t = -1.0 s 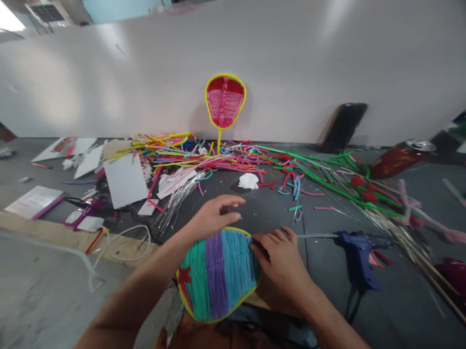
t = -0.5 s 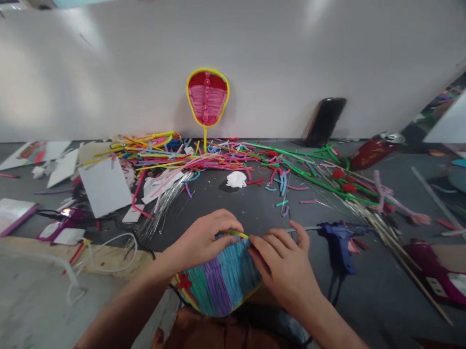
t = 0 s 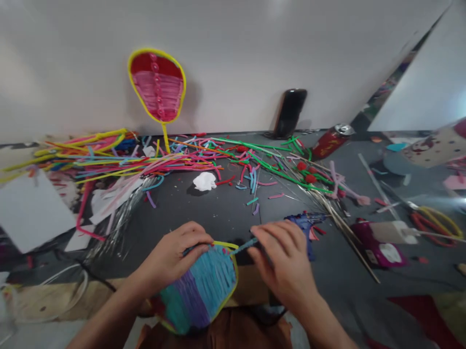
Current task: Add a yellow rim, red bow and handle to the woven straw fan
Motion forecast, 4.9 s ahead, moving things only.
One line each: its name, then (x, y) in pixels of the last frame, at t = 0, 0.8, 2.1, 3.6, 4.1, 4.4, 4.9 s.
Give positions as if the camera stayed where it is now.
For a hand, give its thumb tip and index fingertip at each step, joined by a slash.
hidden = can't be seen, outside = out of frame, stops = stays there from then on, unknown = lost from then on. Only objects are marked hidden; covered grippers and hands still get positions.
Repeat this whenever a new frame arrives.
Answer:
teal, purple and blue woven fan with yellow rim: (195, 287) (192, 278) (195, 278) (195, 274) (194, 276) stops
blue hot glue gun: (303, 226) (338, 248) (259, 250) (283, 234) (308, 234) (309, 236) (265, 254)
left hand: (204, 243)/(214, 244) (197, 238)/(205, 235) (200, 241)/(210, 238) (199, 236)/(206, 232) (199, 237)/(209, 234) (199, 238)/(210, 233) (198, 242)/(211, 237)
right hand: (257, 246)/(257, 232) (324, 256)/(318, 244) (260, 259)/(253, 232) (283, 263)/(286, 214) (302, 240)/(302, 218) (304, 244)/(302, 223) (273, 264)/(260, 245)

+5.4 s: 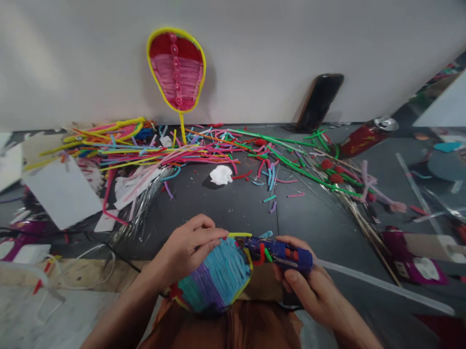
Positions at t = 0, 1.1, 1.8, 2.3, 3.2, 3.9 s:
teal, purple and blue woven fan with yellow rim: (211, 273) (212, 272) (207, 275) (213, 278) (211, 283) (208, 286)
blue hot glue gun: (280, 255) (287, 261) (306, 222) (312, 231) stops
left hand: (214, 238)/(228, 234) (214, 236)/(226, 232) (209, 236)/(220, 233) (214, 240)/(226, 237) (226, 250)/(237, 236) (234, 244)/(247, 229)
right hand: (284, 269)/(276, 240) (292, 277)/(282, 245) (310, 237)/(310, 218) (244, 251)/(242, 239) (243, 254)/(240, 250) (277, 265)/(270, 261)

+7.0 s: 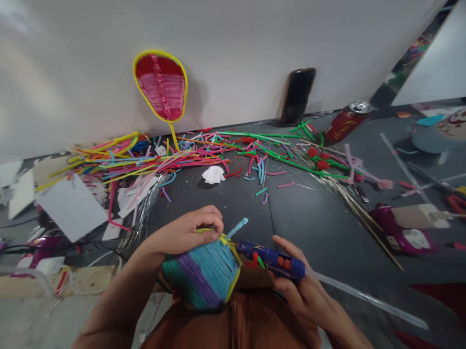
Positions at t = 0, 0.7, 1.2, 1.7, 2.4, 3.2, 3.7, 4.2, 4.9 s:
blue hot glue gun: (272, 261) (295, 219) stops
short purple pipe cleaner piece: (265, 199) (265, 199) (265, 199) (265, 199) (265, 199) hidden hidden (238, 235) hidden
left hand: (222, 235)/(217, 240) (223, 234)/(220, 237) (225, 233)/(223, 236) (225, 234)/(224, 234) (227, 233)/(236, 215) stops
right hand: (277, 277)/(276, 240) (282, 241)/(266, 228) (252, 243)/(231, 243) (251, 241)/(231, 242) (256, 235)/(252, 228) (266, 199)/(263, 202) (275, 202)/(271, 205) (248, 237)/(242, 239) (238, 234)/(234, 239)

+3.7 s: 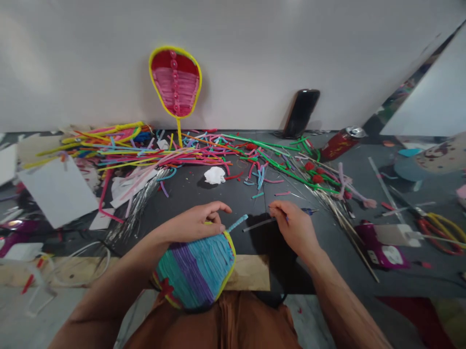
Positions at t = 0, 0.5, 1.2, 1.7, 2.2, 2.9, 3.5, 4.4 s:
short purple pipe cleaner piece: hidden (237, 236) hidden hidden hidden hidden hidden (252, 226)
right hand: (274, 207)/(269, 210) (246, 238)/(240, 240) (237, 234)/(233, 239) (240, 235)/(234, 239) (241, 236)/(236, 239) (238, 237)/(234, 239) (242, 238)/(234, 240) (255, 232)/(252, 228)

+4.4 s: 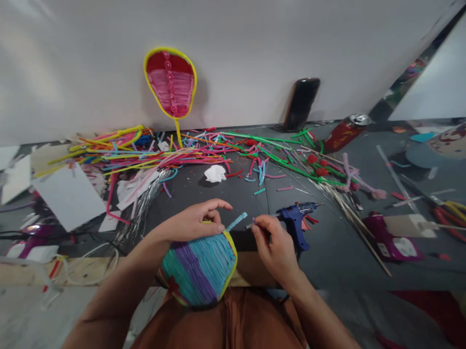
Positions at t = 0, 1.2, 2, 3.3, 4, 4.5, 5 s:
teal, purple and blue woven fan with yellow rim: (198, 268) (200, 267) (200, 265) (225, 223) (194, 218) (183, 232) (164, 253)
short purple pipe cleaner piece: (253, 222) hidden hidden hidden hidden (223, 274) (211, 266)
left hand: (224, 229)/(231, 212) (225, 233)/(236, 207) (223, 232)/(236, 204) (177, 199)/(169, 181) (129, 245)/(165, 211) (190, 268)/(180, 235) (175, 273)/(181, 253)
right hand: (256, 228)/(253, 224) (227, 239)/(230, 243) (238, 233)/(230, 238) (300, 202)/(289, 203) (269, 244)/(266, 236) (212, 291)/(212, 281) (205, 281)/(207, 276)

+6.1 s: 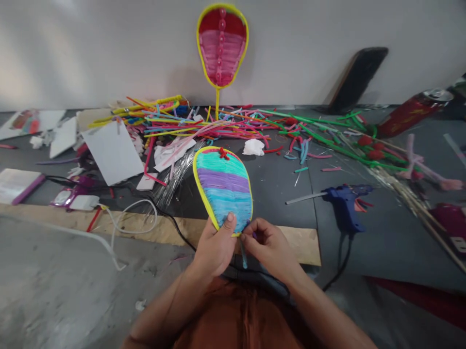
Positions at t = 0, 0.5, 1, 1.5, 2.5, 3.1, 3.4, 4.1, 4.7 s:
teal, purple and blue woven fan with yellow rim: (224, 189) (222, 187) (222, 184) (222, 183) (223, 179) (224, 175) (227, 176) (238, 173) (239, 171)
short purple pipe cleaner piece: hidden hidden (251, 221) (260, 227) hidden hidden hidden hidden hidden
left hand: (237, 213)/(235, 199) (228, 200)/(226, 189) (229, 199)/(227, 190) (227, 195)/(225, 187) (241, 204)/(238, 189) (238, 202)/(236, 188) (236, 199)/(236, 187) (253, 218)/(246, 202) (252, 217)/(241, 201)
right hand: (241, 236)/(248, 239) (246, 231)/(240, 232) (250, 239)/(241, 222) (258, 243)/(249, 232) (249, 225)/(260, 224) (250, 220)/(262, 221) (253, 220)/(265, 221) (256, 216)/(272, 220) (254, 216)/(270, 221)

